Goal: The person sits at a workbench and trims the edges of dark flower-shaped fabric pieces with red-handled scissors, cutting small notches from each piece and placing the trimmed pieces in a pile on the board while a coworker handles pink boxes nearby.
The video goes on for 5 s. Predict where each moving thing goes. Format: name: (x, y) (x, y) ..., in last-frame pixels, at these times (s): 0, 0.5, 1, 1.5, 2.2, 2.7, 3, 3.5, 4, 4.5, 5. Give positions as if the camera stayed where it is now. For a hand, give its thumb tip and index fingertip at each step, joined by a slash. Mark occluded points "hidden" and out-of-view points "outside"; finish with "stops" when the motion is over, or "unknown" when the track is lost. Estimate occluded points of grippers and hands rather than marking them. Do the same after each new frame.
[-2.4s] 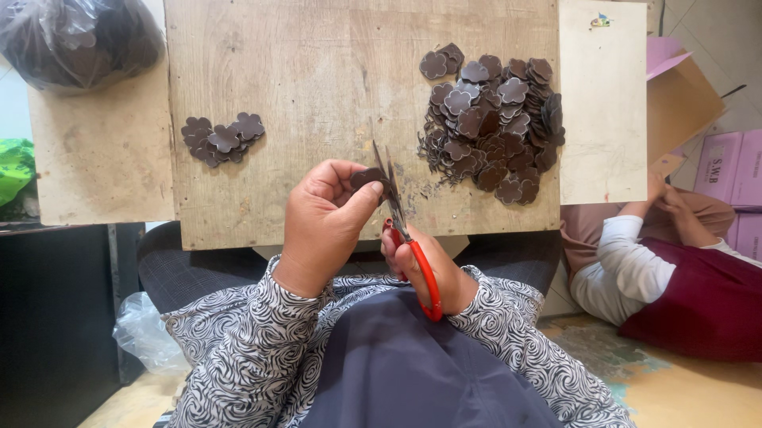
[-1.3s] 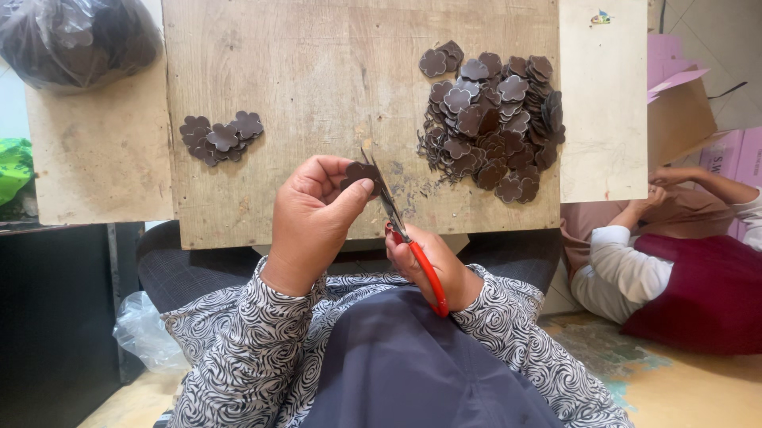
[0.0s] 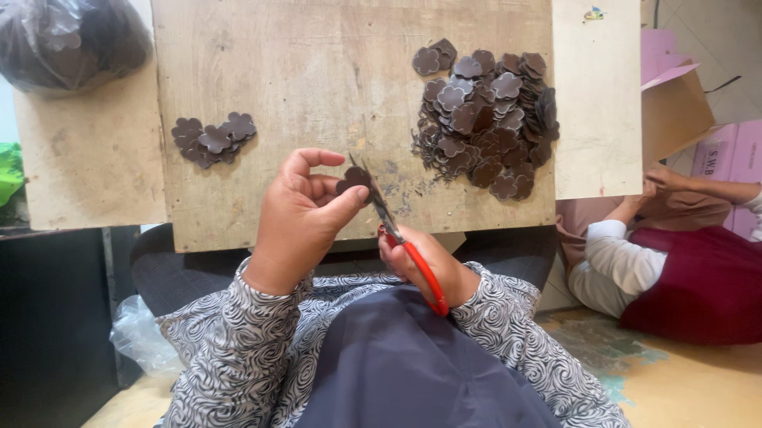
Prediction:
dark brown flower-shaped piece: (355, 184) (348, 175) (351, 174) (352, 174) (369, 173) (372, 176) (375, 173) (374, 172) (372, 172) (369, 174) (370, 180)
left hand: (360, 192)/(341, 162) (345, 185)/(350, 184) (355, 187)/(362, 184) (356, 187)/(361, 184) (372, 182)/(373, 189) (377, 184)/(374, 192) (379, 184)/(372, 195) (378, 181)/(376, 189) (376, 182)/(372, 194) (371, 182)/(371, 191) (372, 189)/(368, 187)
right hand: (396, 250)/(388, 260) (384, 249)/(375, 249) (381, 249)/(376, 251) (381, 251)/(377, 249) (397, 252)/(372, 238) (401, 250)/(374, 235) (403, 251)/(376, 235) (406, 245)/(388, 248) (407, 243)/(393, 253) (404, 244)/(391, 253) (398, 251)/(378, 247)

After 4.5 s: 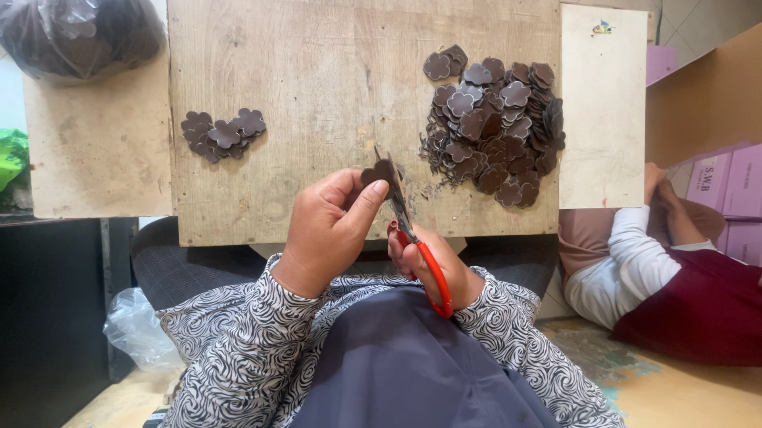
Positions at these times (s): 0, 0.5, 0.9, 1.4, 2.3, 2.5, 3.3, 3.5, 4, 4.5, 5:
left hand: (381, 186)/(379, 195) (381, 192)/(376, 190) (384, 184)/(375, 195) (380, 182)/(380, 185) (378, 179)/(377, 189) (377, 180)/(377, 187) (386, 187)/(385, 180) (386, 188)/(384, 181) (381, 188)/(376, 183) (385, 195)/(387, 194) (383, 196)/(388, 196)
right hand: (411, 248)/(394, 256) (403, 255)/(382, 249) (406, 244)/(377, 240) (402, 246)/(379, 241) (396, 247)/(377, 244) (394, 252)/(377, 242) (408, 257)/(385, 248) (407, 257)/(385, 247) (406, 262)/(383, 253) (418, 269)/(381, 251) (421, 270)/(383, 255)

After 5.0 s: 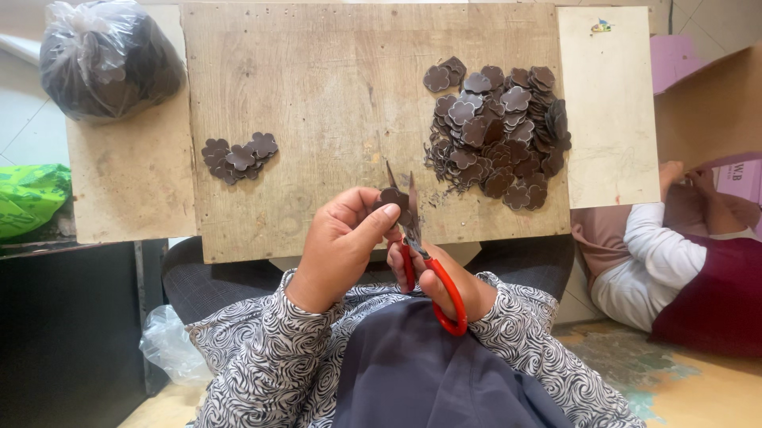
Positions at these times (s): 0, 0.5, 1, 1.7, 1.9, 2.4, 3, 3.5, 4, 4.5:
dark brown flower-shaped piece: (393, 202) (388, 201) (390, 200) (399, 205) (404, 204) (397, 205) (388, 205) (380, 204) (374, 209) (372, 209)
left hand: (390, 209)/(395, 209) (387, 208)/(394, 207) (391, 204)/(394, 201) (397, 210)/(398, 208) (400, 210)/(399, 211) (393, 205)/(393, 206) (387, 203)/(389, 203) (377, 200)/(380, 199) (372, 204)/(375, 203) (370, 205)/(373, 204)
right hand: (429, 280)/(394, 266) (425, 268)/(393, 263) (427, 268)/(404, 270) (426, 261)/(400, 261) (424, 259)/(403, 261) (424, 259)/(405, 264) (421, 255)/(405, 265) (415, 255)/(405, 268) (411, 259)/(404, 269) (410, 261)/(406, 272)

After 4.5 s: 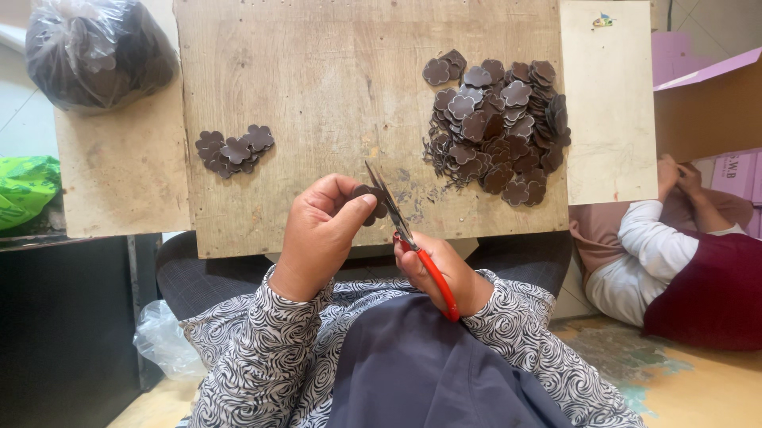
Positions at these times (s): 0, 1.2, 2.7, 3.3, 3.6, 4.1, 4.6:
red-handled scissors: (406, 235) (409, 218) stops
dark brown flower-shaped piece: (369, 203) (368, 166) (372, 174) stops
left hand: (368, 199)/(371, 198) (372, 172)/(371, 157) (373, 183)/(368, 172) (375, 183)/(368, 174) (375, 186)/(368, 176) (370, 185)/(360, 171) (368, 180)/(357, 167)
right hand: (407, 256)/(403, 267) (402, 254)/(391, 236) (412, 264)/(390, 241) (407, 263)/(393, 239) (410, 263)/(400, 246) (415, 264)/(404, 251) (413, 257)/(404, 252)

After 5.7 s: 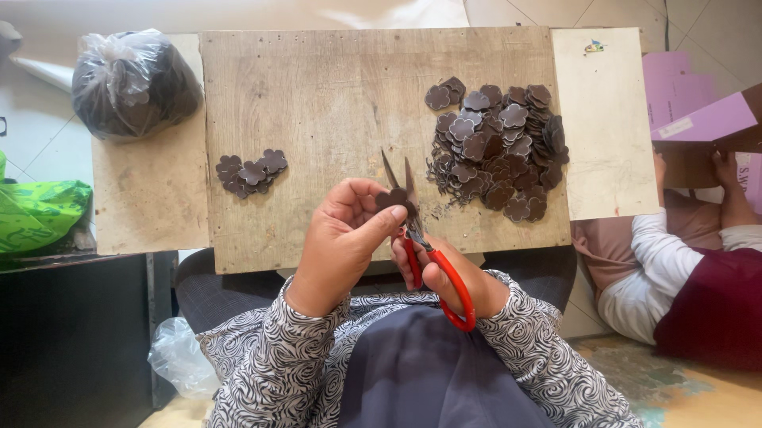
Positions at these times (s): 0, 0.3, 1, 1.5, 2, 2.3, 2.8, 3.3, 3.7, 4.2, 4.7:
dark brown flower-shaped piece: (394, 203) (398, 203) (397, 200) (391, 203) (382, 202) (377, 199) (366, 188) (366, 194) (367, 200) (367, 201) (252, 165)
left hand: (392, 209)/(389, 201) (392, 205)/(391, 203) (391, 202)/(388, 202) (383, 203)/(383, 201) (377, 198)/(376, 199) (373, 194)/(372, 196) (367, 196)/(371, 182) (373, 202)/(368, 185) (376, 209)/(360, 188) (376, 208)/(359, 189) (276, 153)/(255, 145)
right hand: (436, 273)/(394, 258) (430, 268)/(394, 250) (419, 260)/(404, 259) (416, 257)/(407, 263) (415, 255)/(409, 265) (412, 255)/(408, 265) (418, 249)/(408, 256) (409, 268)/(403, 262) (407, 273)/(404, 268) (407, 265)/(405, 266) (428, 255)/(419, 259)

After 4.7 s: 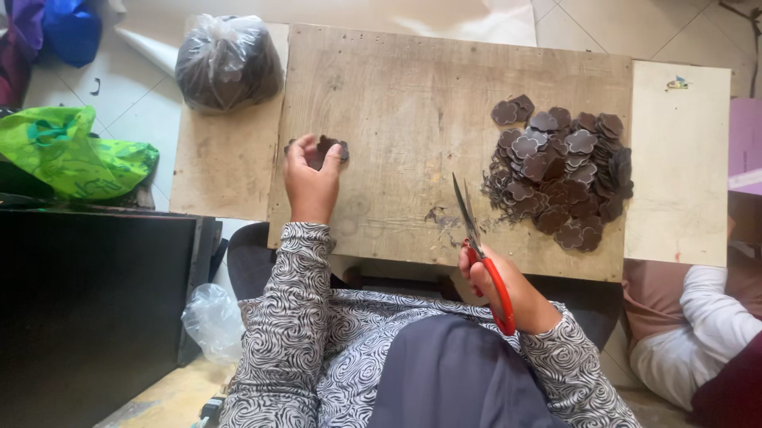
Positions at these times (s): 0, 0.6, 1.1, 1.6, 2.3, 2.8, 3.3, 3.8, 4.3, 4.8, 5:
red-handled scissors: (475, 246) (524, 230) (524, 223) (536, 219) stops
dark brown flower-shaped piece: hidden hidden hidden hidden hidden (484, 164) (473, 160) (471, 160) (445, 165) stops
left hand: (339, 147)/(321, 136) (461, 246)/(430, 179) (336, 142)/(286, 109) (482, 199)/(466, 146) (511, 178)/(516, 155) (479, 168)/(475, 163) (468, 164)/(464, 159) (464, 164)/(460, 158) (441, 166)/(437, 160) stops
right hand: (475, 268)/(462, 270) (525, 244)/(496, 252) (535, 238)/(504, 249) (542, 232)/(509, 244) (530, 231)/(507, 244) (522, 229)/(509, 245) (516, 227)/(503, 243) stops

